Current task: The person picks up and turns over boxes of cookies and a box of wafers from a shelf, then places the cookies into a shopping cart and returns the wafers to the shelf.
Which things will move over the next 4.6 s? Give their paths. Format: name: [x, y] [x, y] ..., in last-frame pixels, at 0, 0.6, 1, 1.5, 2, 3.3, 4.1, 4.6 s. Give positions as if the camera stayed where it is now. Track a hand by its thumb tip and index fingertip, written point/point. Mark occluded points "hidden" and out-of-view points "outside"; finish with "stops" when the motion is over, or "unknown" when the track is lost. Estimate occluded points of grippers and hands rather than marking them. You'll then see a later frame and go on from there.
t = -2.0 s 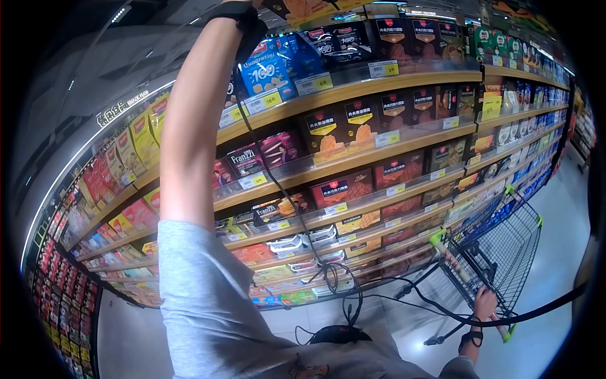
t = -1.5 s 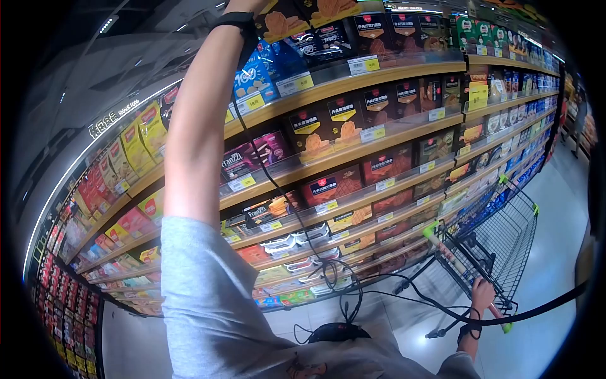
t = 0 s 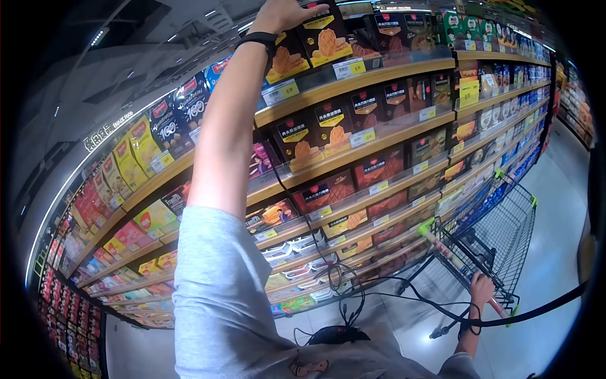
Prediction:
shopping cart with green trim: [483, 239] [483, 237] [482, 236] [488, 229] [493, 223] [496, 223] stops
pair of black and yellow butter crisp boxes: [305, 40] [299, 59] [299, 59] [330, 43] stops
dark brown chocolate crisp box: [363, 40] [363, 40] [363, 40] [363, 40] [353, 46] [355, 44] [319, 32] [319, 32]
left hand: [325, 10]/[300, 7] [321, 33]/[292, 33] [322, 33]/[292, 32] [357, 23]/[336, 9] [356, 32]/[338, 30] [419, 31]/[388, 21] [435, 21]/[414, 12] [430, 23]/[413, 12]

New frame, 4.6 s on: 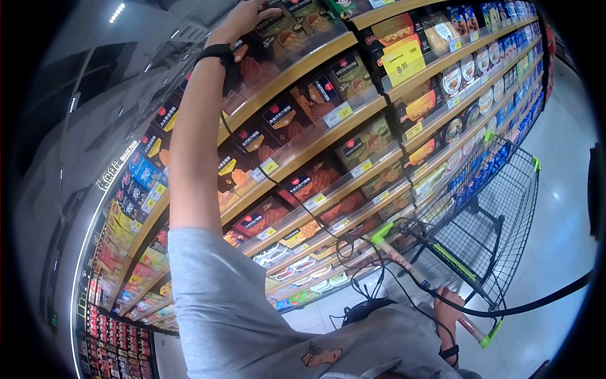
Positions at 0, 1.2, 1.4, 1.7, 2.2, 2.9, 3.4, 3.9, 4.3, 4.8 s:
shopping cart with green trim: [466, 223] [463, 228] [463, 225] [467, 220] [468, 233] [477, 240] [461, 229] [439, 233] [435, 239] [429, 243]
left hand: [282, 11]/[264, 8] [264, 8]/[247, 16] [279, 10]/[263, 17] [252, 9]/[250, 25] [266, 6]/outside [431, 198]/[431, 185] [403, 230]/[394, 229] [400, 227]/[393, 218] [399, 226]/[393, 219] [305, 202]/[306, 199]
right hand: [442, 284]/[444, 295] [442, 285]/[444, 295] [443, 285]/[446, 295] [443, 285]/[446, 296] [444, 283]/[447, 295] [458, 286]/[459, 288] [492, 313]/[510, 307] [495, 312]/[511, 304] [491, 303]/[505, 297] [458, 288]/[465, 294]

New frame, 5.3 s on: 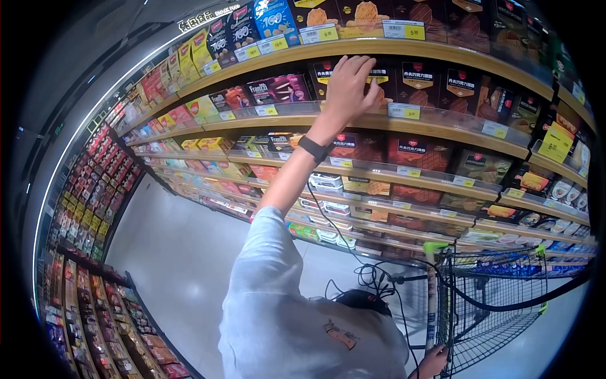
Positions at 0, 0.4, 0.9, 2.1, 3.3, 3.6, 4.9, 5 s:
shopping cart with green trim: [485, 301] [484, 300] [484, 298] [484, 300] [428, 294] stops
left hand: [375, 76]/[374, 58] [381, 65]/[360, 73] [381, 68]/[359, 71] [372, 71]/[355, 64] unknown

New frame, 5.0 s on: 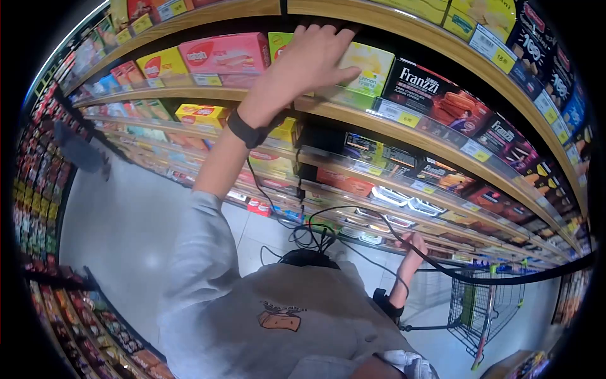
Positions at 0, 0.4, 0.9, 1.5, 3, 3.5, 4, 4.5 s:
green Nabati wafer box: [331, 64] [320, 72] [307, 218] [281, 195] [322, 233] [344, 238] [354, 240] [350, 239]
left hand: [349, 66]/[347, 29] [330, 78]/[340, 55] [286, 205]/[287, 177] [231, 184]/[247, 154] [278, 234]/[286, 182] [291, 220]/[295, 149] [344, 63]/[324, 63] [333, 58]/[321, 63]
right hand: [419, 231]/[406, 235] [389, 263]/[378, 264] [333, 239]/[361, 198] [313, 214]/[322, 196] [343, 265]/[383, 233] [368, 250]/[375, 240] [378, 254]/[381, 249] [375, 250]/[377, 246]

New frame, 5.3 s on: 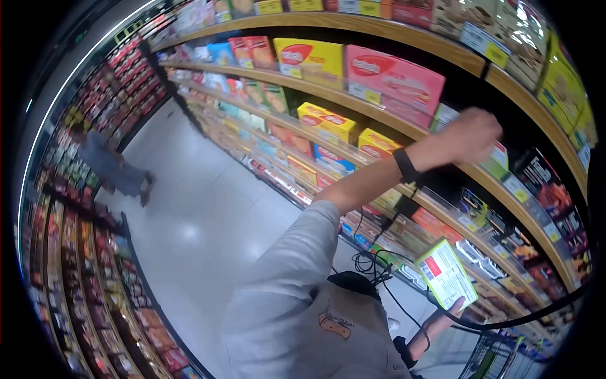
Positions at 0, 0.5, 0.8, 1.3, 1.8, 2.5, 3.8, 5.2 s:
green Nabati wafer box: [446, 276] [436, 282] [453, 299] [510, 126] [492, 130] [472, 123] stops
pair of Franzzi cookie boxes: [544, 185] [544, 185] [544, 185] [544, 185] [544, 185] [544, 185] [554, 189] [526, 280]
left hand: [492, 144]/[490, 140] [434, 270]/[447, 265] [439, 274]/[452, 267] [494, 124]/[512, 108] [494, 119]/[494, 101] [528, 167]/[544, 146] [548, 198]/[556, 165] [533, 253]/[551, 258]
right hand: [464, 296]/[463, 289] [458, 273]/[453, 262] [455, 284]/[448, 271] [463, 308]/[455, 297] [462, 309]/[451, 303] [459, 303]/[448, 297] [461, 311]/[450, 307] [458, 315]/[454, 311]

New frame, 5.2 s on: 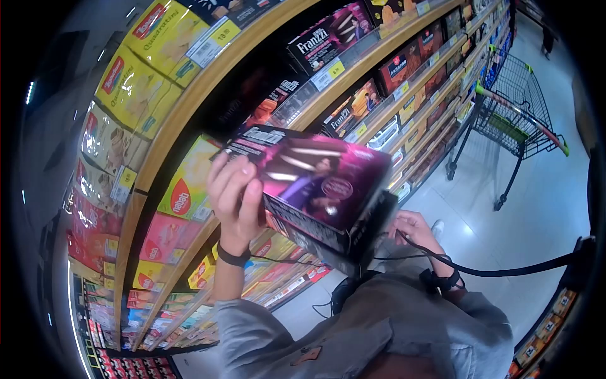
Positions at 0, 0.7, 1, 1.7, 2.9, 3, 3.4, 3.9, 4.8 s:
pair of Franzzi cookie boxes: [311, 189] [276, 234] [276, 249] [287, 260] [301, 265] [302, 265] [309, 259] stops
left hand: [270, 186]/[257, 177] [276, 263]/[286, 238] [270, 272]/[276, 244] [272, 257]/[279, 242] [313, 268]/[281, 252] [314, 268]/[285, 251] [315, 259]/[296, 242] [312, 257]/[300, 241] [294, 255]/[297, 239]
right hand: [394, 220]/[389, 222] [308, 271]/[314, 213] [309, 270]/[302, 232] [330, 271]/[303, 259] [310, 294]/[289, 265] [311, 294]/[291, 264] [314, 290]/[294, 260] [316, 289]/[298, 257] [323, 290]/[306, 254]

